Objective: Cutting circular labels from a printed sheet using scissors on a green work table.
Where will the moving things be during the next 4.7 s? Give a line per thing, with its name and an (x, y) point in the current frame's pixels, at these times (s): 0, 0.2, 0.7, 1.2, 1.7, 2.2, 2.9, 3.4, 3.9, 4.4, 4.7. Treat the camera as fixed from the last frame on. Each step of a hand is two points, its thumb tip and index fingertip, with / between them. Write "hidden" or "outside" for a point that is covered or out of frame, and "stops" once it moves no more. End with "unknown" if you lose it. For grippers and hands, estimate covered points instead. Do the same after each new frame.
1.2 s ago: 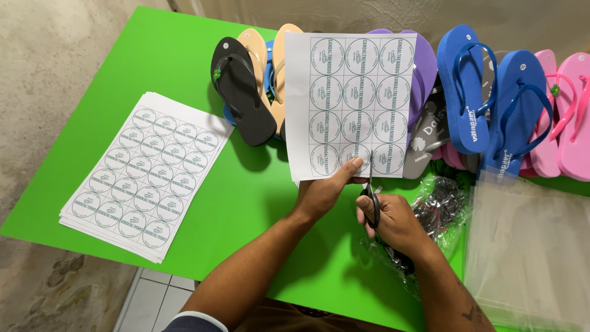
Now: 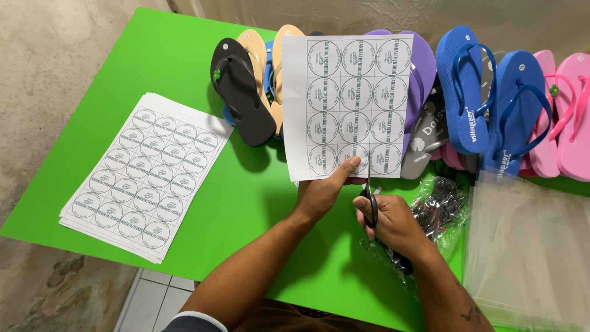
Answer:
white sheet with twelve round labels: (346, 108) (346, 109) (357, 111) (356, 111) (355, 112) (355, 112) (353, 113) (363, 114) stops
left hand: (362, 154)/(364, 151) (365, 157)/(362, 149) (363, 163)/(357, 143) (364, 164)/(356, 141) (364, 165)/(355, 140) (363, 164)/(356, 142) (365, 161)/(356, 142) (369, 165)/(356, 140) stops
right hand: (353, 195)/(358, 226) (352, 196)/(357, 226) (361, 192)/(361, 223) (360, 192)/(360, 224) (358, 191)/(361, 224) (357, 191)/(362, 226) (357, 193)/(361, 225) (366, 190)/(363, 222) stops

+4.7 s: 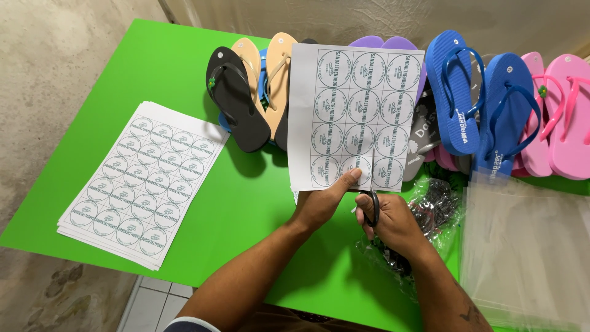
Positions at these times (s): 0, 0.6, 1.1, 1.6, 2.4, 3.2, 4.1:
white sheet with twelve round labels: (353, 118) (360, 121) (360, 120) (360, 121) (359, 120) (352, 139) (351, 139)
left hand: (363, 168)/(349, 143) (366, 172)/(352, 146) (365, 170)/(355, 147) (366, 171)/(353, 147) (367, 173)/(352, 147) (367, 171)/(353, 153) (358, 191)/(347, 170)
right hand: (355, 192)/(359, 227) (364, 190)/(358, 223) (364, 189)/(359, 221) (362, 190)/(360, 223) (362, 190)/(361, 224) (368, 184)/(362, 221) (365, 186)/(361, 223)

